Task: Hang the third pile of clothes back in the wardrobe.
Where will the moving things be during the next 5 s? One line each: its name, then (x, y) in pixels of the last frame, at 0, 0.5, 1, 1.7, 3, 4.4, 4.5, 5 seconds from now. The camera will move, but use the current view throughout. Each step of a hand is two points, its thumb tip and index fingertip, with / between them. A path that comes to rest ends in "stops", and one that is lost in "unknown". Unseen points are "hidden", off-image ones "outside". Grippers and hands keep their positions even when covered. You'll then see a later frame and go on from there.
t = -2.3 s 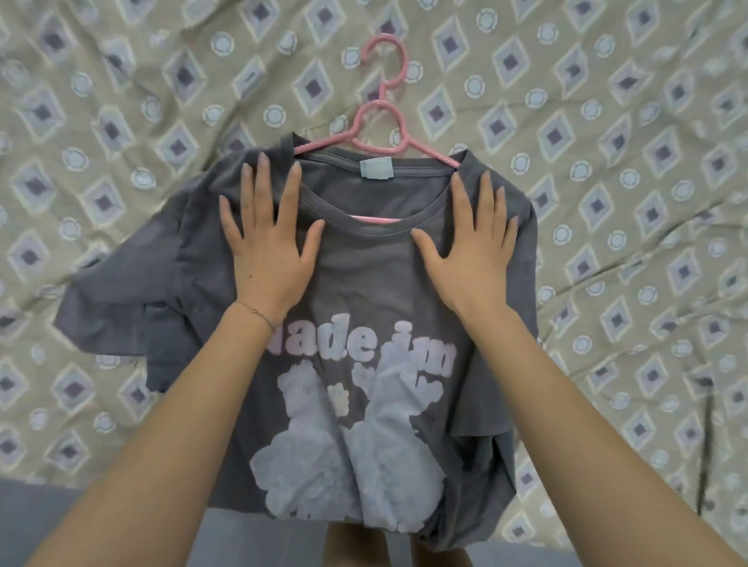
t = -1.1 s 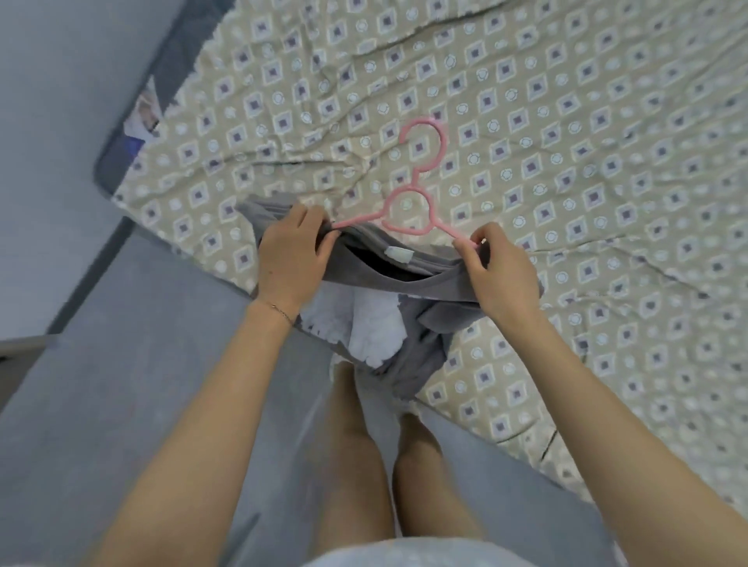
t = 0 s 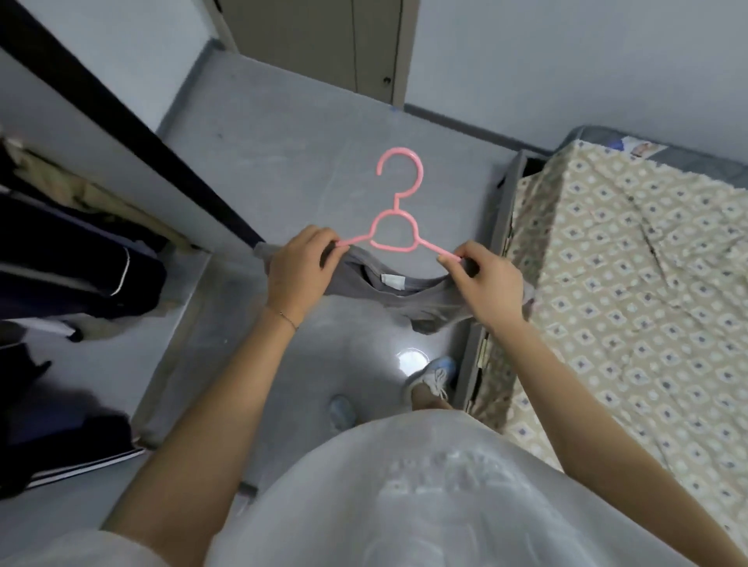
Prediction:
grey T-shirt on pink hanger: (397, 295) (212, 360) (69, 381) outside outside outside outside outside
left hand: (343, 243)/(331, 251) (93, 326)/(92, 333) outside outside outside outside outside outside
right hand: (443, 256)/(454, 267) (197, 299)/(225, 304) outside outside outside outside outside outside

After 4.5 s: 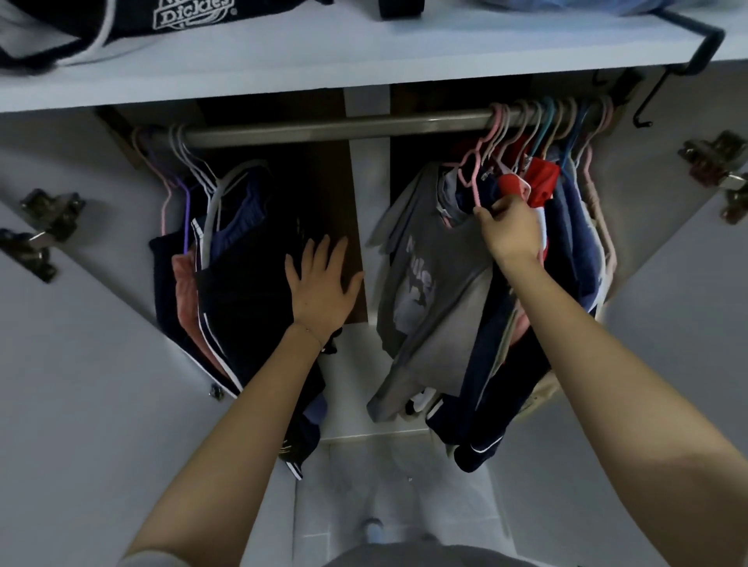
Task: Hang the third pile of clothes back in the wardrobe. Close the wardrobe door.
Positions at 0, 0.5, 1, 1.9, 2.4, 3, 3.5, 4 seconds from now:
grey T-shirt on pink hanger: (428, 290) (431, 358) stops
plain white wardrobe door: (82, 415) (82, 415) (82, 415) (82, 415) (82, 415) outside outside (93, 128)
left hand: (359, 271)/(340, 239) (368, 334)/(340, 295) (326, 433)/(299, 375) outside unknown
right hand: (480, 207)/(492, 214) (431, 290)/(448, 247) (397, 420)/(421, 353) outside unknown

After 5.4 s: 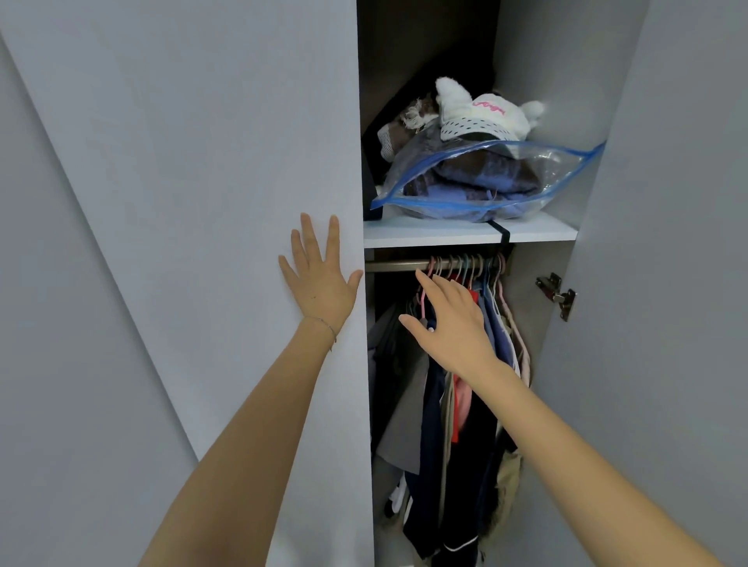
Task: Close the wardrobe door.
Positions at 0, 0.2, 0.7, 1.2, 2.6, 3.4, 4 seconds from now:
plain white wardrobe door: (240, 246) (249, 298) stops
white wardrobe door with black handle: (666, 292) (666, 292) (666, 292) (666, 292) (526, 337) (493, 298) (484, 281)
left hand: (359, 268)/(328, 219) (359, 283)/(336, 231) (439, 396)/(428, 334) (597, 459)/(576, 386) (515, 448)/(482, 380) (329, 336)/(311, 295) (335, 321)/(316, 283)
right hand: (404, 311)/(421, 268) (409, 324)/(427, 277) (492, 434)/(523, 371) (715, 542)/outside (615, 467)/(603, 430) (376, 321)/(393, 313) (368, 298)/(378, 298)

